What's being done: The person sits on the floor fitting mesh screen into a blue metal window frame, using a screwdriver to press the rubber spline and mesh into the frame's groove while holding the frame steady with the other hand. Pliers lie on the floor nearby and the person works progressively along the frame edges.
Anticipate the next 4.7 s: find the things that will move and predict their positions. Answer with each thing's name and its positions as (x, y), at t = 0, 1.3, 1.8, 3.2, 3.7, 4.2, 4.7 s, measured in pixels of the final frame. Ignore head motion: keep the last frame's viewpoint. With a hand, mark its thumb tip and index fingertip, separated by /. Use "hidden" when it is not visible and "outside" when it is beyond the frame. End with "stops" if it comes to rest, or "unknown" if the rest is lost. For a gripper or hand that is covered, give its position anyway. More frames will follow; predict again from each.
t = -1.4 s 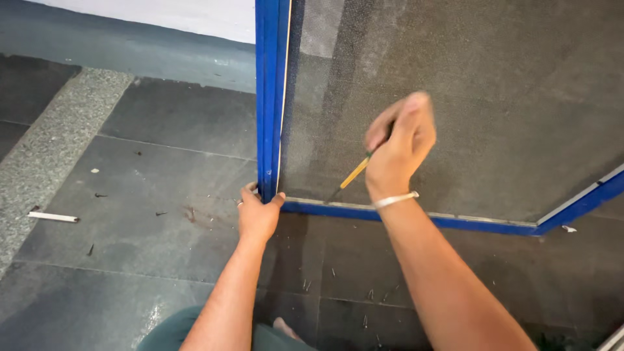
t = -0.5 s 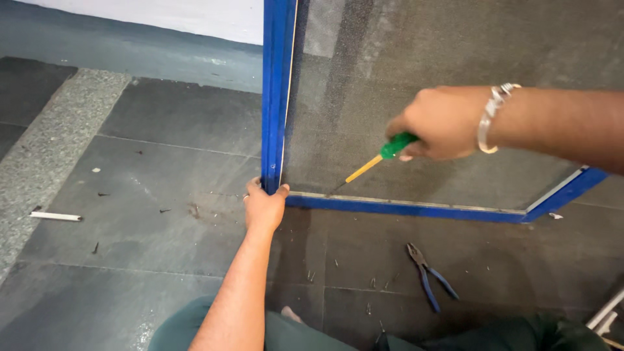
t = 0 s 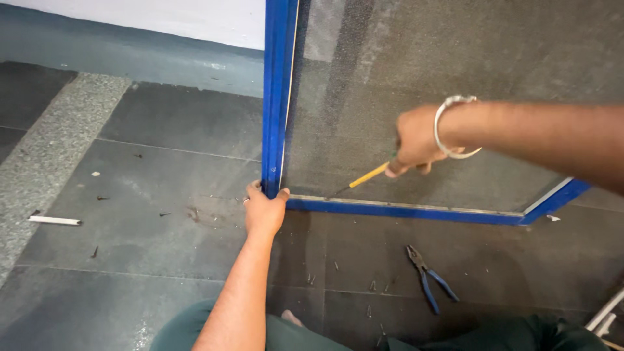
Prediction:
screwdriver with green handle and yellow shaft: (380, 170) (379, 173) (403, 178) (457, 155) (452, 154) (433, 166) (431, 203)
left hand: (287, 190)/(256, 181) (322, 214)/(312, 209) (325, 207)/(315, 203) (342, 202)/(329, 203) (340, 208)/(333, 200) stops
right hand: (398, 170)/(405, 162) (416, 164)/(390, 159) (433, 183)/(433, 161) (498, 133)/(519, 105) (488, 130)/(506, 106) (460, 152)/(471, 125) (459, 217)/(455, 196)

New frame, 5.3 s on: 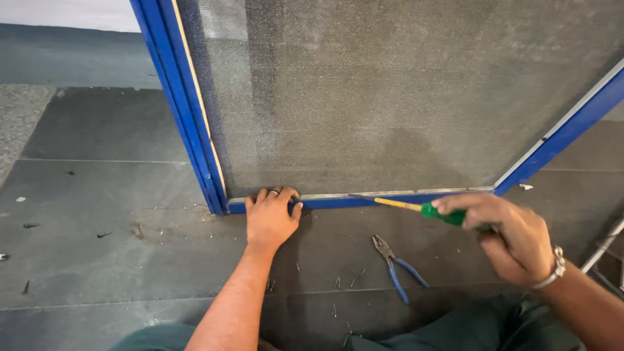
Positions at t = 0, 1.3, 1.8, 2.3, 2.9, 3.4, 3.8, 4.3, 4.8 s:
screwdriver with green handle and yellow shaft: (419, 208) (428, 141) (415, 162) (374, 136) (373, 151) (390, 142) (397, 146) (398, 148) (370, 147)
right hand: (488, 224)/(469, 219) (450, 97)/(480, 100) (440, 152)/(443, 128) (378, 103)/(377, 83) (392, 79)/(392, 115) (417, 70)/(420, 103) (441, 65)/(432, 103) (449, 70)/(432, 106) (381, 80)/(386, 112)

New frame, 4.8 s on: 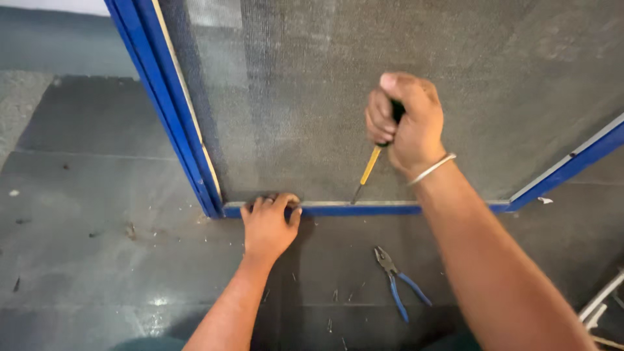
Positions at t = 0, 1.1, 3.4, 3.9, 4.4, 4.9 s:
screwdriver with green handle and yellow shaft: (377, 151) (439, 164) hidden hidden hidden (413, 146)
left hand: (298, 212)/(293, 204) (320, 217)/(322, 204) (324, 232)/(330, 217) (320, 233)/(329, 220) (317, 232)/(329, 212) (317, 228)/(324, 203)
right hand: (394, 77)/(398, 112) (518, 120)/(488, 160) unknown

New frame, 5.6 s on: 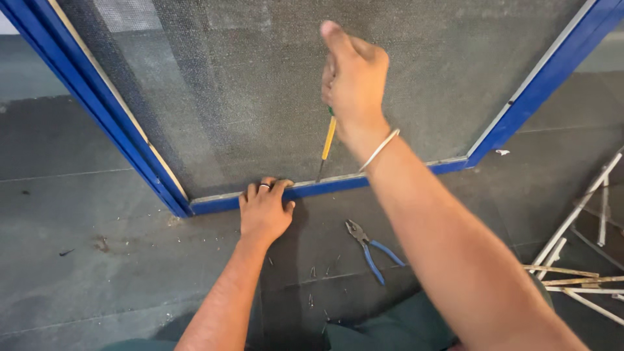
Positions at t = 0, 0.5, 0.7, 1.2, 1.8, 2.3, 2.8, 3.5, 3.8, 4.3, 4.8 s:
screwdriver with green handle and yellow shaft: (332, 125) (338, 136) (339, 140) (345, 116) (356, 108) (349, 113) (344, 121) (309, 135) (310, 132) (319, 121) (299, 146)
left hand: (291, 206)/(288, 184) (295, 206)/(290, 185) (295, 204)/(290, 186) (297, 207)/(291, 185) (301, 205)/(294, 185) (303, 200)/(294, 180) (284, 198)/(273, 183) (308, 96)/(299, 67) (327, 66)/(318, 97) (326, 37)/(322, 73) (250, 21)/(272, 70)
right hand: (333, 30)/(345, 73) (362, 48)/(352, 93) (351, 60)/(373, 98) (357, 26)/(375, 61) (376, 16)/(375, 56) (363, 27)/(366, 61) (355, 36)/(372, 65) (314, 75)/(295, 83) (383, 153)/(380, 143) (426, 171)/(421, 166) (417, 174)/(412, 169)

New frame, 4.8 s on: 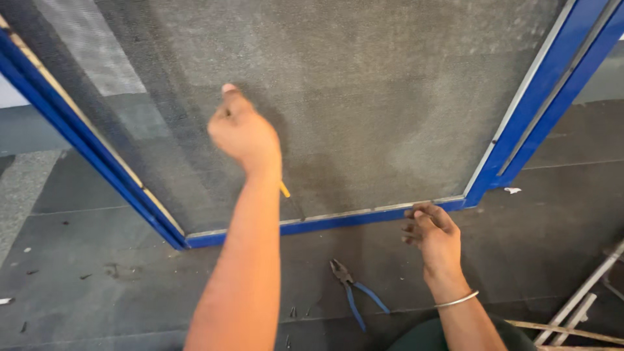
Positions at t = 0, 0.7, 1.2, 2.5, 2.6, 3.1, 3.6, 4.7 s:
screwdriver with green handle and yellow shaft: (283, 186) (288, 163) (288, 155) (286, 192) (298, 209) (288, 196) (291, 159) (289, 162)
left hand: (235, 82)/(256, 120) (287, 134)/(301, 107) (295, 122)/(300, 93) (235, 86)/(254, 121) (258, 88)/(271, 116) (240, 90)/(257, 124) (290, 78)/(285, 118) (294, 111)/(306, 111)
right hand: (418, 213)/(413, 207) (413, 214)/(407, 211) (412, 214)/(406, 210) (408, 221)/(402, 217) (407, 221)/(401, 217) (406, 221)/(400, 218) (406, 223)/(400, 218) (401, 223)/(396, 219)

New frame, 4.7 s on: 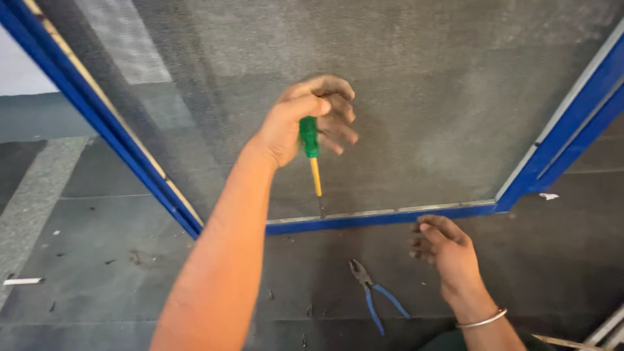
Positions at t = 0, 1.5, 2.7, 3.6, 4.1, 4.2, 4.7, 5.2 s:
screwdriver with green handle and yellow shaft: (313, 160) (301, 166) (217, 248) (511, 205) (476, 191) (477, 193) (481, 192) (453, 175)
left hand: (321, 107)/(334, 107) (310, 113)/(281, 109) (229, 248)/(219, 235) (342, 267)/(331, 235) (291, 250)/(272, 227) (291, 248)/(272, 226) stops
right hand: (425, 225)/(418, 221) (418, 220)/(412, 217) (338, 215)/(342, 208) outside/(581, 176) (563, 144)/(534, 175) (568, 145)/(539, 177) (579, 146)/(548, 178) (497, 109)/(477, 126)

